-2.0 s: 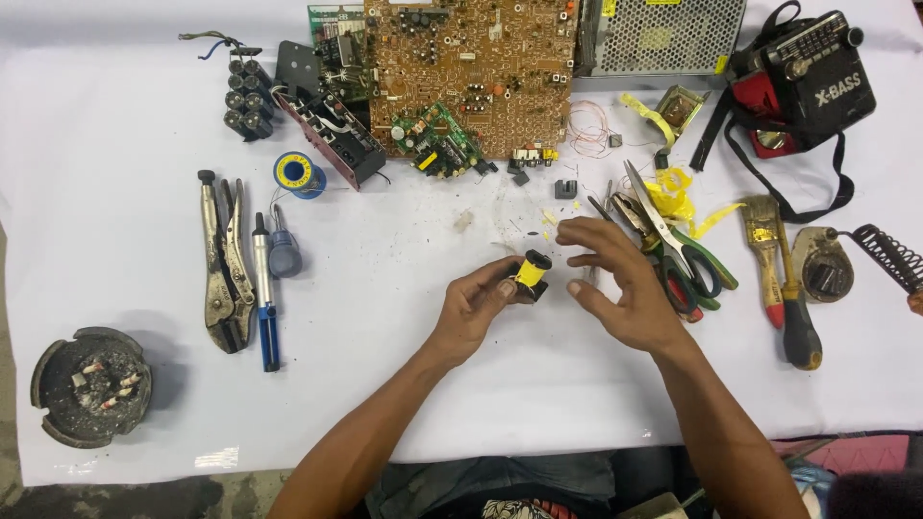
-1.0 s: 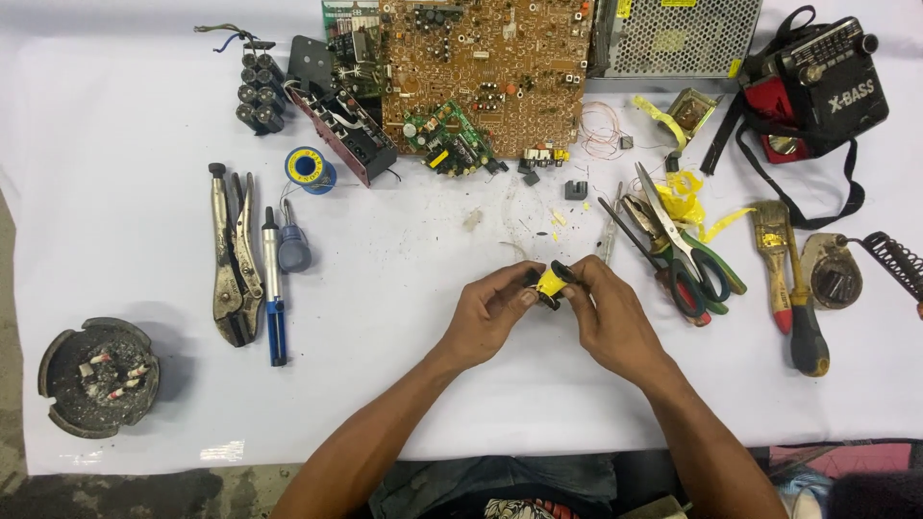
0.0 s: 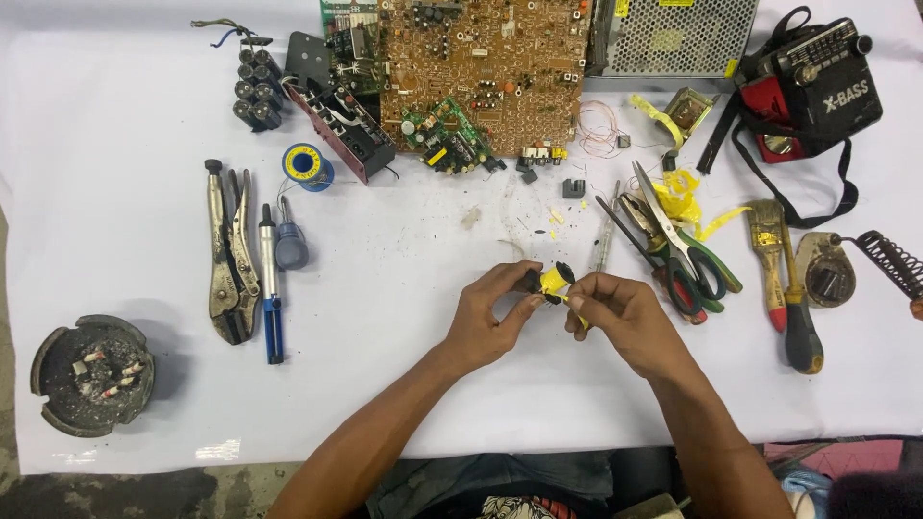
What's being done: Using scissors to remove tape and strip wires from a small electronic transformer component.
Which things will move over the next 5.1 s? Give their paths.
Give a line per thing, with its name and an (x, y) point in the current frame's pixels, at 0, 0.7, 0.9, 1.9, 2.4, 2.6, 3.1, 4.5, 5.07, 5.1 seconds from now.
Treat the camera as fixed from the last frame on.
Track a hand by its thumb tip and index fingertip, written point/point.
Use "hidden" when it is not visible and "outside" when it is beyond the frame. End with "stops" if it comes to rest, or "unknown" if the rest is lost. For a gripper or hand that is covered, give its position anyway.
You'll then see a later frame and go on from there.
short strip of yellow tape: (578, 316) (591, 285) (606, 273) (579, 255) stops
left hand: (536, 298)/(540, 266) (528, 291)/(533, 260) (531, 294)/(534, 262) (544, 310)/(536, 273) (543, 311)/(535, 281) (544, 309)/(536, 283) (545, 313)/(536, 284) (545, 312)/(537, 290) (541, 307)/(535, 269) (540, 305)/(535, 267)
right hand: (572, 301)/(565, 305) (600, 278)/(600, 274) (611, 273)/(617, 268) (564, 293)/(558, 292) (556, 301)/(555, 297) (554, 298)/(557, 299) (567, 294)/(568, 298) (560, 308)/(563, 308) (580, 300)/(573, 295) (581, 302)/(572, 297)

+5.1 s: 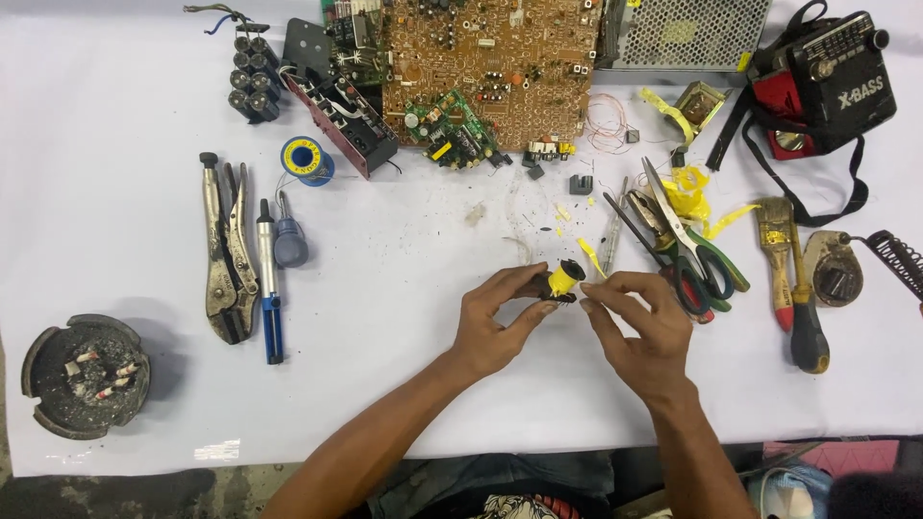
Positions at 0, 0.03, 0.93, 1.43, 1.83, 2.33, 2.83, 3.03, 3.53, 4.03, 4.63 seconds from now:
small black transformer wrapped in yellow tape: (562, 281) (564, 282) (564, 300) (566, 299) (564, 302) (566, 304) (566, 301) stops
left hand: (551, 305)/(546, 266) (550, 304)/(546, 264) (555, 305)/(561, 281) stops
right hand: (592, 298)/(585, 294) (593, 301)/(585, 296) (582, 309)/(570, 303) (583, 309)/(571, 305) (588, 311)/(575, 310) (582, 311)/(571, 304) (585, 309)/(571, 309) (586, 307)/(573, 309) (591, 311)/(576, 316) (587, 301)/(577, 307) (582, 306)/(574, 305)

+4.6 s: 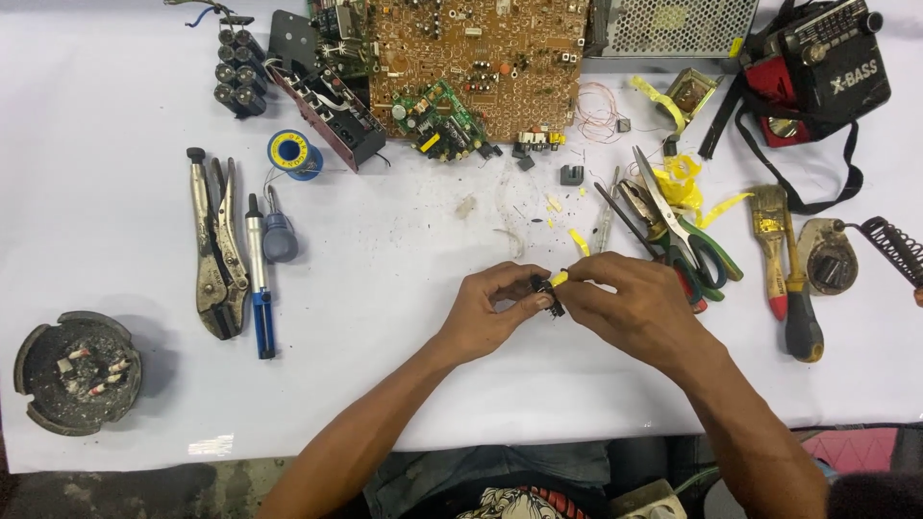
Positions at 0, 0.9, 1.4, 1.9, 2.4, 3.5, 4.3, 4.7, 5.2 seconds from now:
small black transformer wrapped in yellow tape: (554, 287) (550, 282) (545, 264) (544, 267) (547, 272) (551, 277) (551, 281) (557, 289) (556, 286)
left hand: (548, 299)/(549, 275) (543, 295)/(544, 271) (539, 293)/(533, 260) (541, 295)/(530, 264) (541, 299)/(536, 276) (545, 304)/(537, 274) (545, 299)/(538, 284) (552, 308)/(546, 290) (547, 309)/(538, 282)
right hand: (570, 297)/(562, 296) (555, 288)/(562, 287) (569, 281)/(571, 273) (554, 283)/(553, 275) (554, 288)/(556, 284) (576, 284)/(568, 285) (563, 291)/(564, 291) (569, 302)/(568, 300) (579, 298)/(578, 301)

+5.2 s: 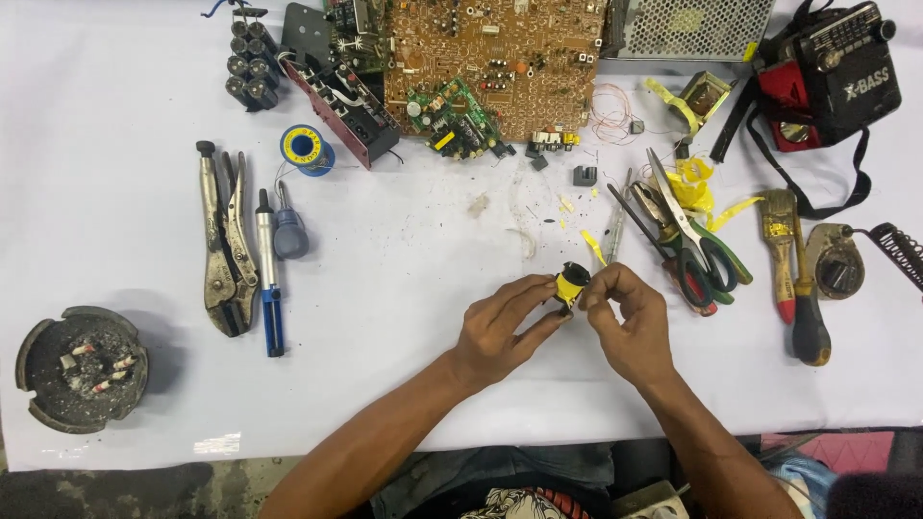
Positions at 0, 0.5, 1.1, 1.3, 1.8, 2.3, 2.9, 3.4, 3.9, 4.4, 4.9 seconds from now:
small black transformer wrapped in yellow tape: (570, 287) (565, 282) (561, 283) (562, 286) (559, 296) (560, 272) (555, 269) (546, 274) (521, 260) stops
scissors with green and black handles: (689, 234) (689, 234) (689, 234) (689, 234) (689, 234) (689, 234) (689, 234) (689, 234) (691, 240) (687, 238) (657, 300)
left hand: (562, 310)/(554, 282) (557, 308)/(552, 274) (542, 294)/(547, 260) (543, 294)/(550, 260) (547, 292)/(554, 269) (551, 292)/(552, 260) (547, 289)/(552, 254) (542, 286)/(550, 262) (513, 265)/(532, 250) (517, 269)/(533, 243) (514, 264)/(524, 243)
right hand: (591, 299)/(589, 302) (596, 286)/(591, 288) (606, 254)/(610, 245) (586, 295)/(580, 296) (577, 299)/(571, 295) (584, 280)/(593, 242) (572, 288)/(564, 249) (568, 283)/(567, 255) (692, 252)/(703, 233) (692, 277)/(715, 230) (661, 338)/(661, 287)

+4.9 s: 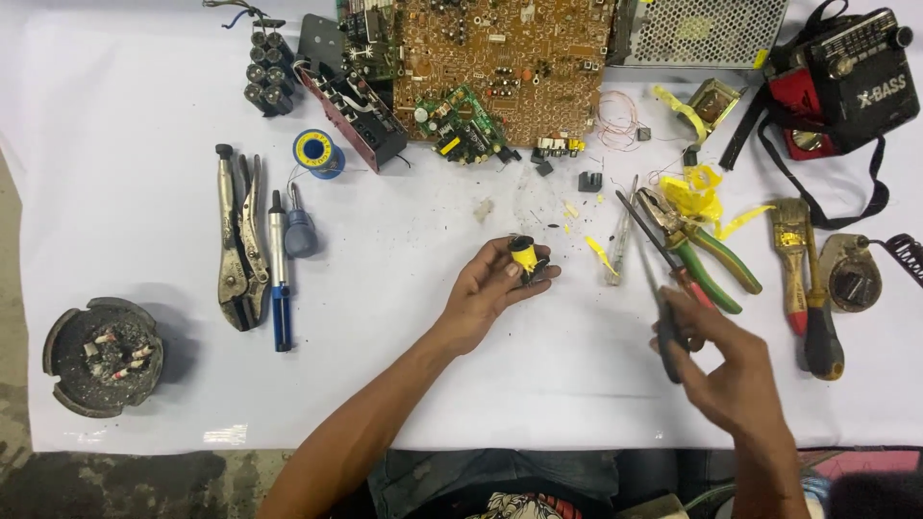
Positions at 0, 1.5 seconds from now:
scissors with green and black handles: (662, 307) (601, 333)
right hand: (665, 345)/(666, 293) (621, 382)/(616, 328)

